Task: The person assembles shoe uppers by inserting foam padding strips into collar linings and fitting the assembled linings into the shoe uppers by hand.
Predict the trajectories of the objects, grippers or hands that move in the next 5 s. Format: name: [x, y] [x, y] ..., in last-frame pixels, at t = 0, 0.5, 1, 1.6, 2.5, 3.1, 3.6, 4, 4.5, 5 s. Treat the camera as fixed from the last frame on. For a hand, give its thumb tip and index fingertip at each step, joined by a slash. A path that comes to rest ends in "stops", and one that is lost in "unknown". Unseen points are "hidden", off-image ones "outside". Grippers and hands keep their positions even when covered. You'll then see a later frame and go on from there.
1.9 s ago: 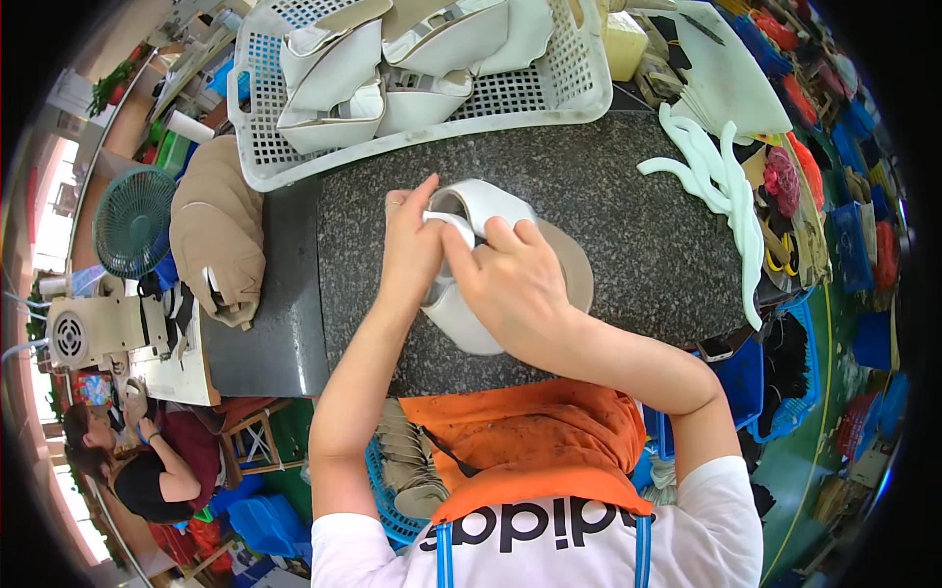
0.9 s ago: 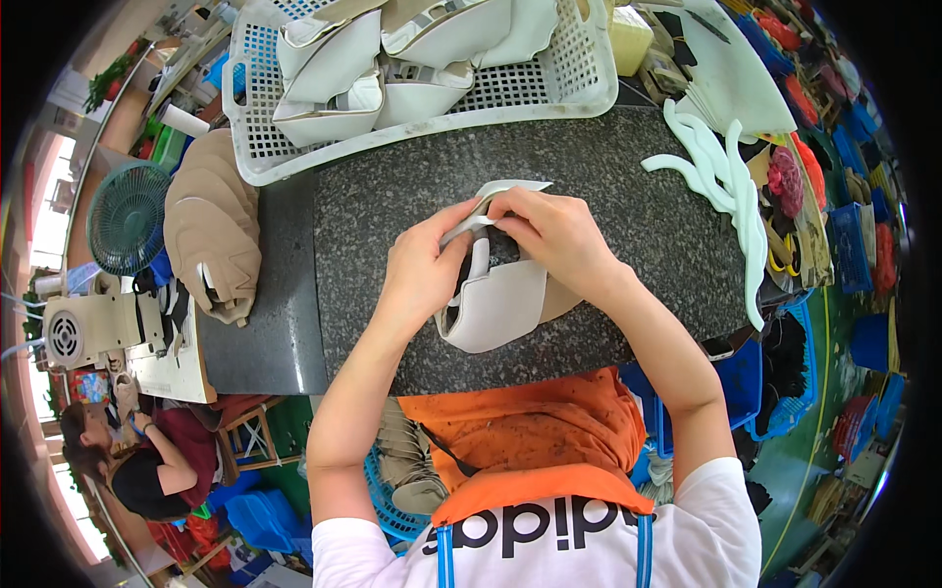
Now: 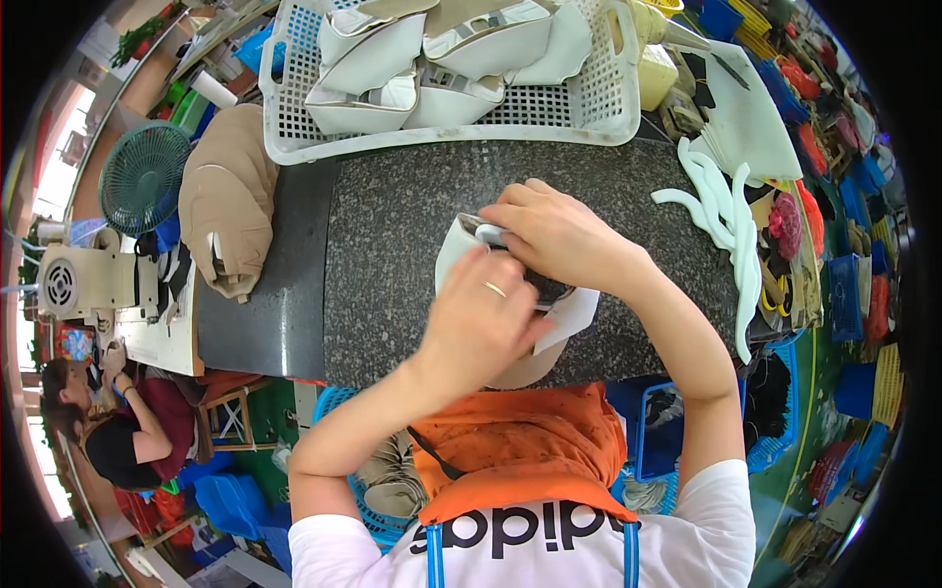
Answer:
tan shoe upper with white lining: [533, 316] [498, 323] [510, 314] [564, 330] [564, 332] [572, 337] [570, 336] [572, 333] [534, 310] [475, 262]
white foam padding strip: [489, 234] [478, 250] [486, 238] [526, 231] [527, 230] [529, 228] [539, 225] [542, 222] [563, 235] hidden
left hand: [535, 320]/[535, 291] [501, 299]/[461, 258] [479, 260]/[478, 245] [537, 256]/[541, 247] [535, 261]/[536, 253] [530, 253]/[531, 250] [537, 247]/[534, 240] [544, 249]/[543, 237] [529, 235]/[529, 215] [534, 350]/[529, 298]
right hand: [511, 236]/[494, 218] [503, 246]/[502, 239] [516, 231]/[502, 214] [580, 251]/[581, 244] [567, 256]/[562, 247] [574, 250]/[572, 248] [576, 253]/[576, 248] [581, 250]/[584, 247] [589, 347]/[589, 315] [512, 248]/[518, 209]

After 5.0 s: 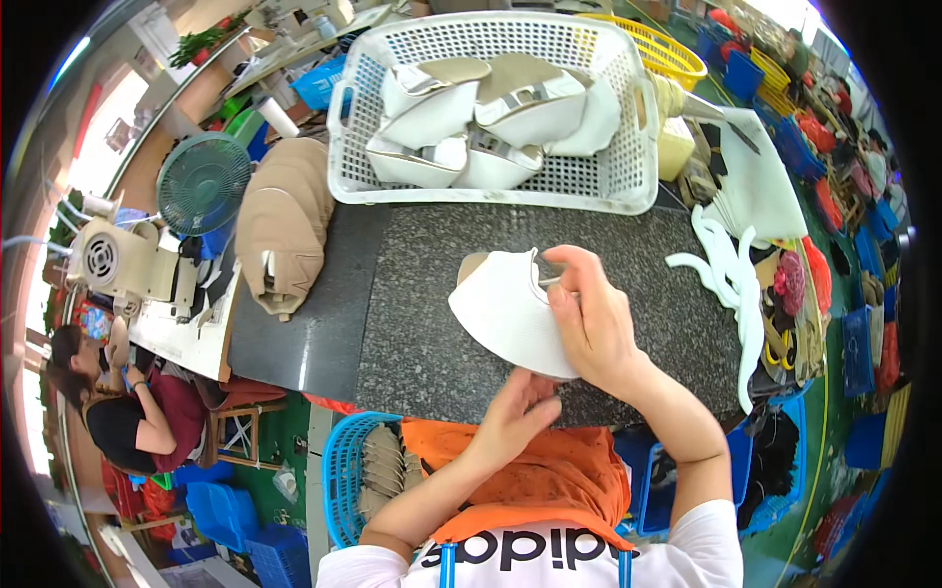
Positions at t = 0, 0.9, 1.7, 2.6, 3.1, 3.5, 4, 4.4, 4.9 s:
tan shoe upper with white lining: [511, 312] [478, 304] [493, 313] [484, 322] [478, 335] [483, 312] [478, 308] [478, 315] [466, 327]
left hand: [554, 393]/[553, 348] [479, 334]/[466, 292] [472, 354]/[459, 297] [464, 376]/[462, 307] [396, 317]/[447, 288] [484, 353]/[486, 308] [440, 337]/[460, 299] [423, 333]/[455, 294] [438, 354]/[453, 308]
right hand: [544, 302]/[552, 269] [549, 237]/[559, 251] [513, 257]/[531, 268] [531, 273]/[547, 233] [530, 383]/[527, 351] [538, 354]/[520, 295] [529, 334]/[512, 277] [520, 349]/[527, 312] [510, 375]/[539, 361]

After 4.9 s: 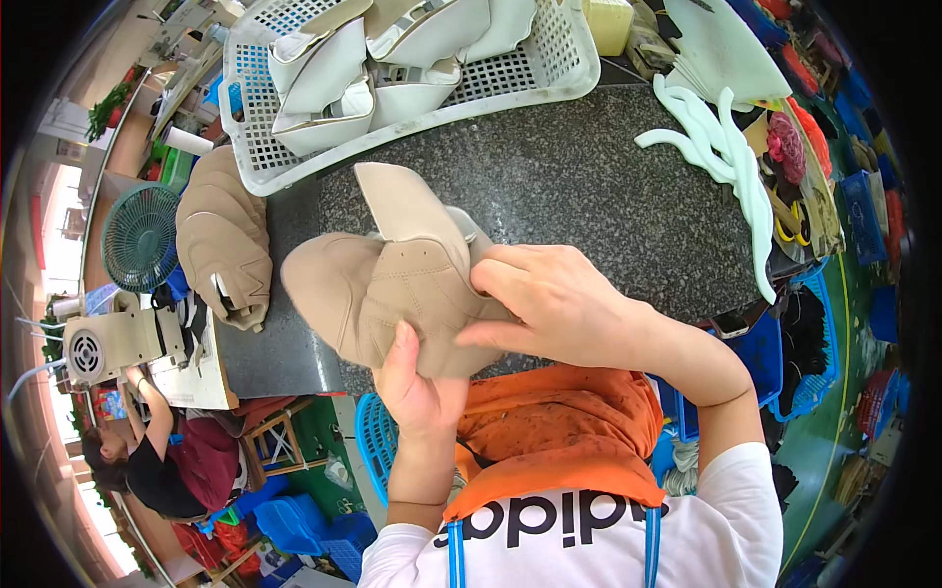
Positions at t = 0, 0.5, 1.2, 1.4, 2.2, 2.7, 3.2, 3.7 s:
tan shoe upper with white lining: [405, 287] [409, 300] [437, 289] [420, 293] [458, 280] [454, 287] [494, 257] [471, 271]
left hand: [383, 327]/[390, 267] [406, 341]/[405, 273] [472, 345]/[454, 261] [461, 341]/[408, 237] [432, 330]/[429, 293] [333, 343]/[324, 314] [475, 375]/[482, 338] [416, 311]/[403, 270]
right hand: [469, 327]/[500, 301] [471, 323]/[505, 309] [495, 317]/[526, 310] [493, 303]/[501, 314] [487, 287]/[457, 265] [526, 321]/[511, 319] [504, 288]/[475, 228] [522, 282]/[483, 251]

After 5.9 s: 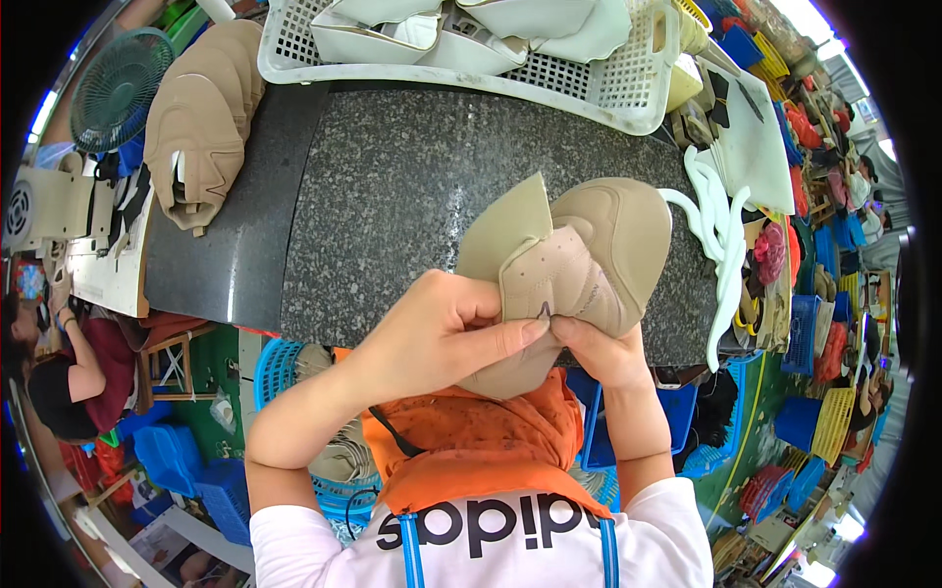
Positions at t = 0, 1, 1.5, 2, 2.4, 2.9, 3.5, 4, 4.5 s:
tan shoe upper with white lining: [559, 276] [555, 291] [602, 310] [622, 350] [626, 355] [582, 361] [586, 323] [526, 323] [483, 227]
left hand: [531, 345]/[518, 344] [509, 342]/[530, 311] [492, 333]/[493, 326] [510, 376]/[484, 360] [523, 374]/[498, 381] [488, 359]/[489, 344] [514, 369]/[503, 341] [497, 335]/[457, 359] [497, 398]/[527, 379]
right hand: [549, 331]/[554, 250] [495, 291]/[491, 212] [549, 299]/[523, 182] [604, 317]/[521, 292] [535, 354]/[531, 309] [627, 396]/[570, 308] [617, 359]/[565, 265] [579, 347]/[534, 275] [536, 277]/[517, 235]

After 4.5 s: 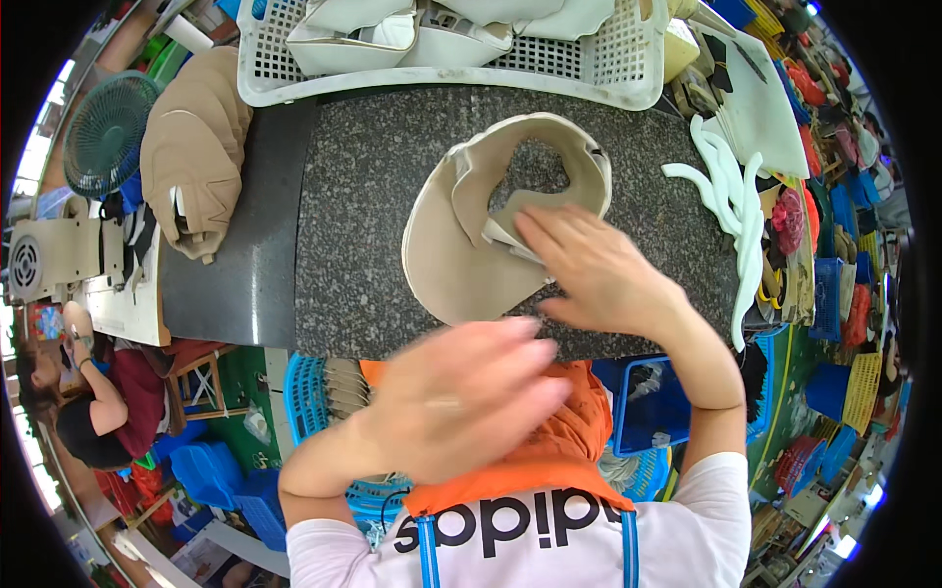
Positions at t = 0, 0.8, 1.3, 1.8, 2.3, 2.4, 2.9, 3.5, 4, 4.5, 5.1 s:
tan shoe upper with white lining: [493, 220] [487, 258] [496, 260] [479, 252] [481, 248] [485, 245] [486, 262] [491, 258] [488, 260] [419, 261] [572, 247]
left hand: [512, 397]/[540, 377] [437, 310]/[480, 285] [516, 331]/[516, 285] [460, 314]/[483, 294] [476, 268]/[485, 258] [483, 282]/[494, 273] [473, 316]/[488, 289] [452, 310]/[497, 277] [455, 306]/[501, 269] [538, 342]/[539, 277] [573, 302]/[579, 265]
right hand: [551, 267]/[528, 226] [572, 357]/[576, 344] [582, 305]/[581, 287] [532, 311]/[534, 294] [515, 295]/[518, 280] [520, 271]/[527, 262] [535, 312]/[522, 281] [536, 329]/[518, 305] [547, 360]/[532, 336] [513, 300]/[513, 293] [619, 284]/[607, 250]

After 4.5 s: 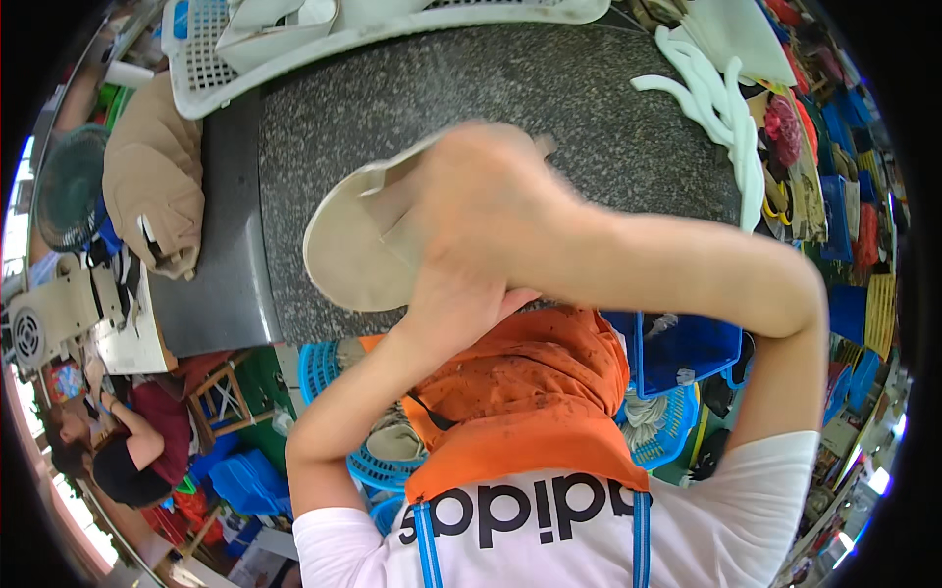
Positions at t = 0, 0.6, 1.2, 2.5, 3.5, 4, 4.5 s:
tan shoe upper with white lining: [386, 228] [549, 182] [524, 166] [600, 230] [564, 108] [522, 192] [509, 244]
left hand: [529, 291]/[518, 220] [562, 242]/[562, 201] [529, 208]/[535, 190] [575, 240]/[591, 228] [559, 257]/[561, 233] [527, 312]/[532, 287] [507, 312]/[477, 318]
right hand: [496, 251]/[495, 243] [608, 215]/[587, 179] [583, 197]/[566, 169] [635, 254]/[622, 228] [647, 115]/[594, 97] [625, 124]/[633, 104] [463, 183]/[519, 194]

